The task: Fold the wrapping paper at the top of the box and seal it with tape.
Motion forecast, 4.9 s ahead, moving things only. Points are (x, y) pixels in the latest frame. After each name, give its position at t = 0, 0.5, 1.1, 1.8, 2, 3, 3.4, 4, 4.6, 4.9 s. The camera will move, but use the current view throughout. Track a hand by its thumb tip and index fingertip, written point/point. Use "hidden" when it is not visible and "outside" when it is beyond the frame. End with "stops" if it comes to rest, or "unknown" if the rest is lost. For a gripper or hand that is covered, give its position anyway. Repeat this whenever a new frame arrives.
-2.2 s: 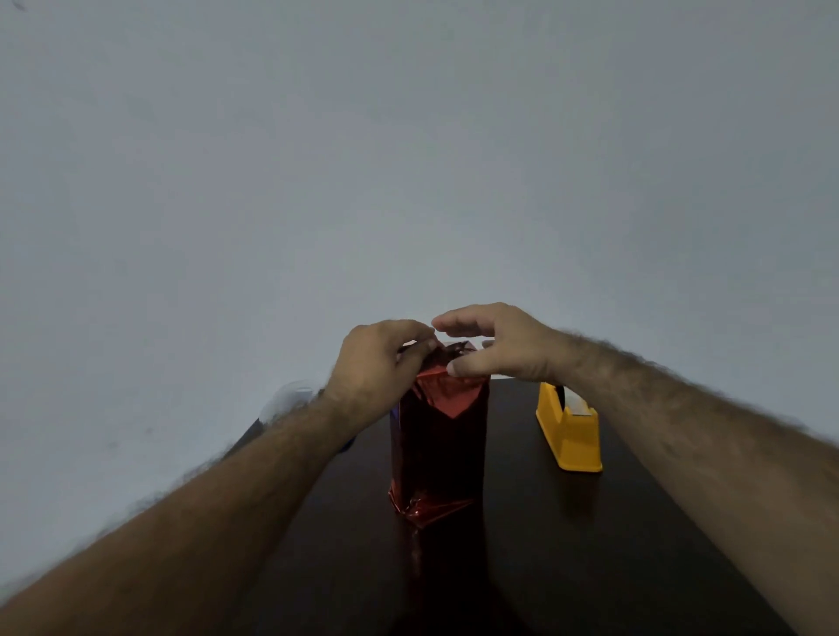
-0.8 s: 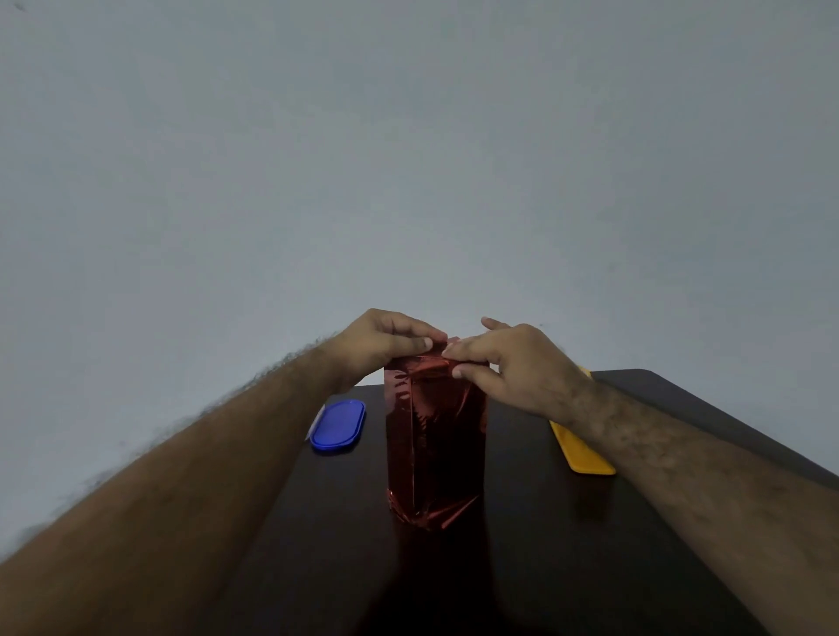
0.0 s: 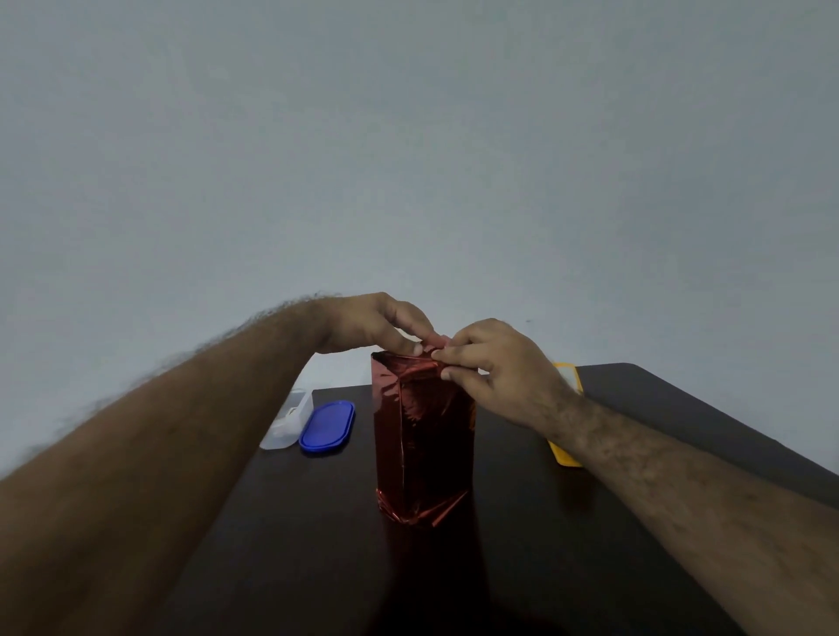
box wrapped in red foil paper: (423, 435) (423, 435) (421, 433) (424, 432) (421, 432) (422, 432) (423, 431) (421, 434) (432, 443) (440, 449)
piece of clear tape: hidden hidden hidden hidden hidden hidden (587, 424) (455, 350) hidden hidden
left hand: (418, 353)/(440, 346) (418, 355)/(441, 345) (415, 356)/(437, 349) (419, 360)/(437, 350) (417, 360)/(437, 351) (419, 358)/(436, 349) (418, 357)/(434, 349) (417, 356)/(436, 348) (440, 352)/(452, 348) (461, 344)/(452, 353)
right hand: (447, 372)/(437, 356) (445, 371)/(437, 355) (443, 371)/(444, 339) (583, 393)/(592, 399) (580, 403)/(578, 403) (578, 416)/(584, 417) (582, 429)/(592, 435) (458, 349)/(458, 355) (470, 315)/(485, 324) (461, 325)/(466, 335)

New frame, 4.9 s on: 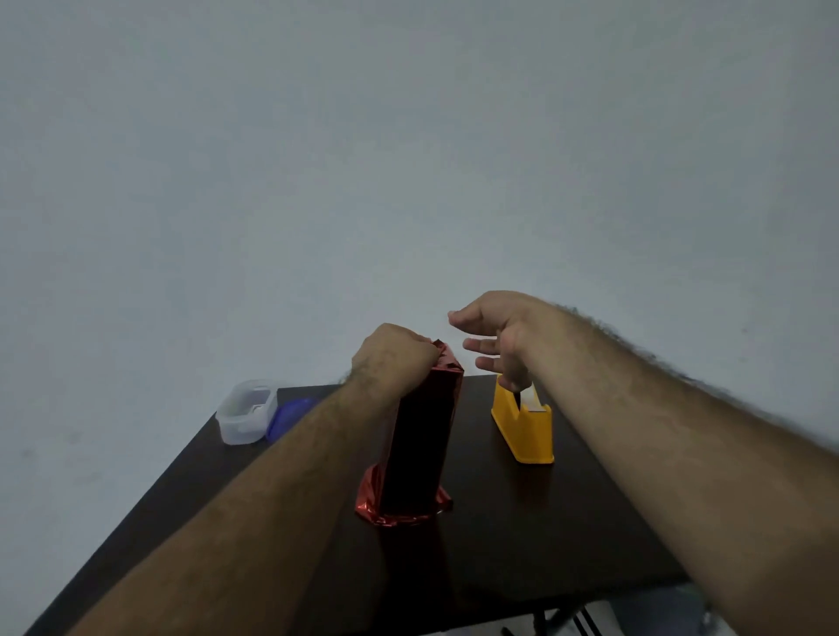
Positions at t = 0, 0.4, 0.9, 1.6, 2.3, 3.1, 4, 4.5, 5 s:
box wrapped in red foil paper: (417, 435) (421, 435) (417, 438) (419, 442) (415, 437) (410, 436) (408, 434) (413, 429) (412, 410)
piece of clear tape: hidden hidden (444, 347) (446, 353) (439, 353) (437, 352) (420, 348) hidden hidden
left hand: (440, 342)/(429, 351) (441, 359)/(433, 361) (432, 360)/(428, 366) (446, 362)/(438, 363) (423, 361)/(429, 357) (415, 359)/(428, 353) (409, 333)/(411, 325) (451, 381)/(419, 356) (450, 428)/(422, 375)
right hand: (443, 325)/(446, 334) (449, 332)/(455, 341) (462, 352)/(455, 354) (444, 348)/(467, 346) (457, 328)/(463, 323) (440, 344)/(458, 352) (429, 335)/(450, 331) (430, 325)/(453, 337) (441, 388)/(440, 394)

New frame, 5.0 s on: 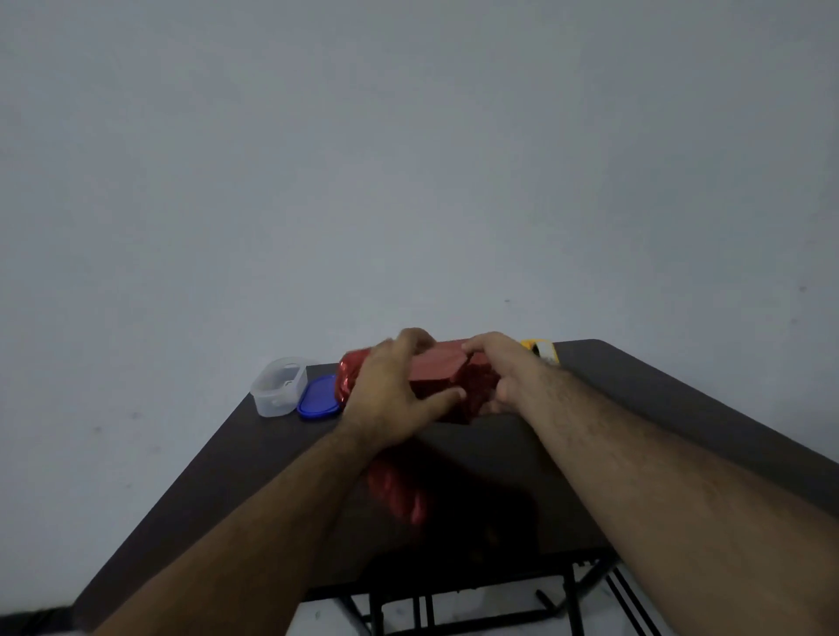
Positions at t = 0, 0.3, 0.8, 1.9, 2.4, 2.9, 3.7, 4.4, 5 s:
box wrapped in red foil paper: (426, 378) (449, 319) (415, 360) (443, 364) (439, 357) (443, 355) (432, 354) (455, 368) (450, 360)
left hand: (461, 393)/(433, 344) (419, 355)/(411, 370) (432, 411)/(403, 362) (440, 392)/(420, 358) (443, 339)/(385, 284) (457, 344)/(414, 314) (490, 374)/(382, 314) (467, 434)/(421, 339) (464, 400)/(416, 339)
right hand: (455, 357)/(455, 363) (460, 367)/(482, 355) (453, 433)/(468, 356) (492, 341)/(481, 332) (457, 268)/(459, 269) (385, 237)/(398, 246) (424, 297)/(443, 287) (445, 263)/(452, 262) (440, 286)/(441, 279)

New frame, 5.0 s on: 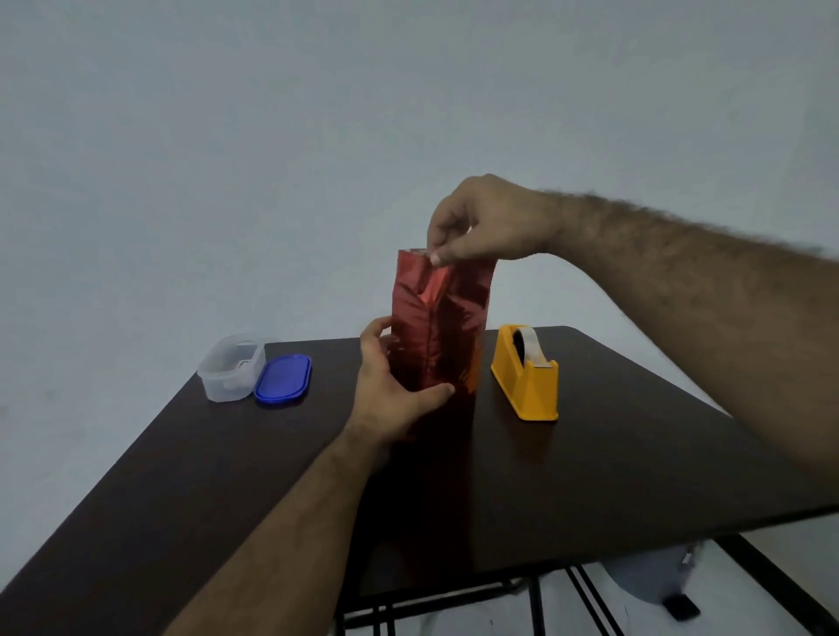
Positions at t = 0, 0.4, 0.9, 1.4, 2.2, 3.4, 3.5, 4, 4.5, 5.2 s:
box wrapped in red foil paper: (439, 348) (437, 348) (428, 348) (499, 349) (553, 420) (453, 343) (451, 346) (439, 363) (434, 365) (419, 373)
left hand: (450, 390)/(399, 322) (439, 414)/(407, 343) (438, 405)/(402, 343) (488, 375)/(417, 332) (497, 442)/(462, 387) (516, 421)/(405, 359) (514, 420)/(401, 362) (448, 396)/(408, 342) (466, 385)/(400, 330) (395, 330)/(376, 301)
right hand: (434, 262)/(436, 254) (457, 256)/(442, 244) (467, 214)/(454, 212) (432, 264)/(434, 261) (573, 457)/(551, 391) (424, 282)/(436, 254) (427, 273)/(416, 240) (383, 279)/(397, 258) (387, 269)/(407, 251) (455, 293)/(441, 293)

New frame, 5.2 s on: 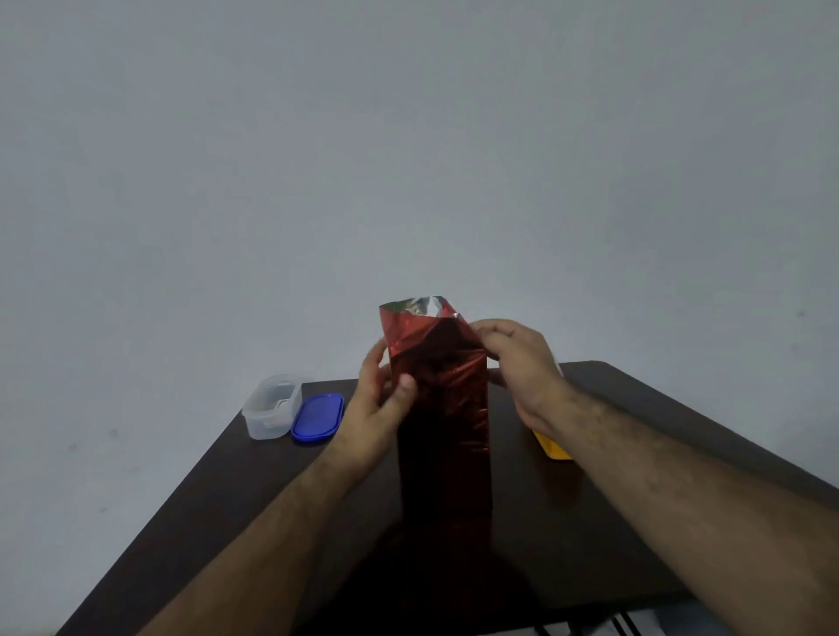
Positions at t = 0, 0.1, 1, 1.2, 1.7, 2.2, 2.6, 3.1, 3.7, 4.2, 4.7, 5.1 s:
box wrapped in red foil paper: (442, 410) (439, 412) (446, 417) (444, 420) (444, 425) (444, 423) (446, 424) (447, 428) (447, 425) (448, 425) (455, 424) (457, 422)
left hand: (418, 371)/(401, 343) (371, 341)/(389, 335) (436, 356)/(436, 328) (442, 365)/(441, 331) (446, 352)/(438, 335) (448, 361)/(440, 328) (458, 344)/(455, 333) (464, 352)/(458, 333) (451, 360)/(434, 314) (455, 366)/(437, 319) (466, 367)/(438, 319) (468, 368)/(439, 318)
right hand: (474, 333)/(461, 334) (465, 332)/(456, 335) (455, 356)/(444, 329) (451, 371)/(443, 334) (448, 372)/(441, 335) (452, 373)/(442, 339) (452, 383)/(442, 326) (452, 385)/(453, 318) (449, 385)/(445, 341) (452, 376)/(468, 311) (573, 391)/(597, 401) (559, 400)/(575, 401)

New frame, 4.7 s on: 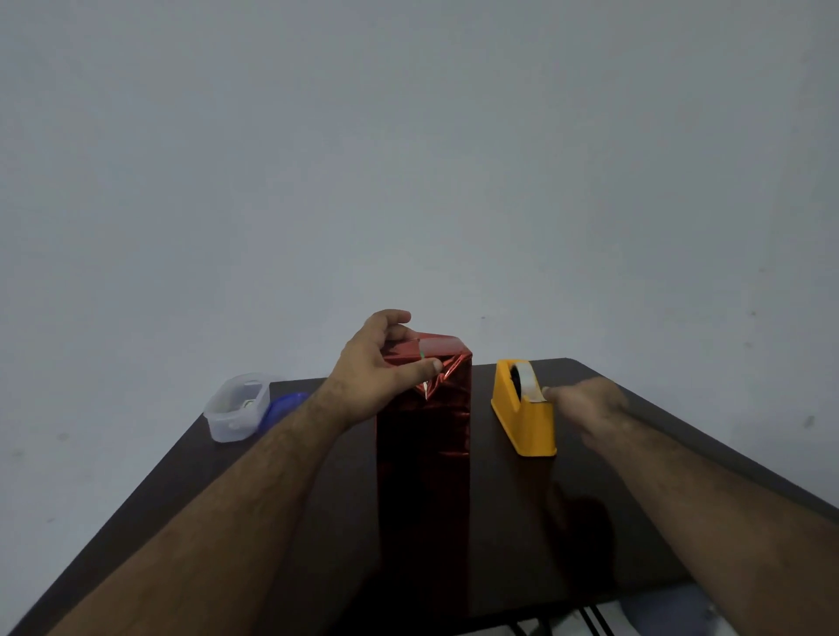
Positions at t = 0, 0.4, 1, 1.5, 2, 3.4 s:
yellow tape dispenser: (524, 409) (524, 409) (538, 407) (541, 413) (540, 412) (535, 409)
right hand: (543, 391)/(566, 400) (530, 399)/(545, 400) (533, 401)/(550, 393) (544, 376)/(551, 376) (530, 392)/(544, 381) (510, 429)/(514, 436)

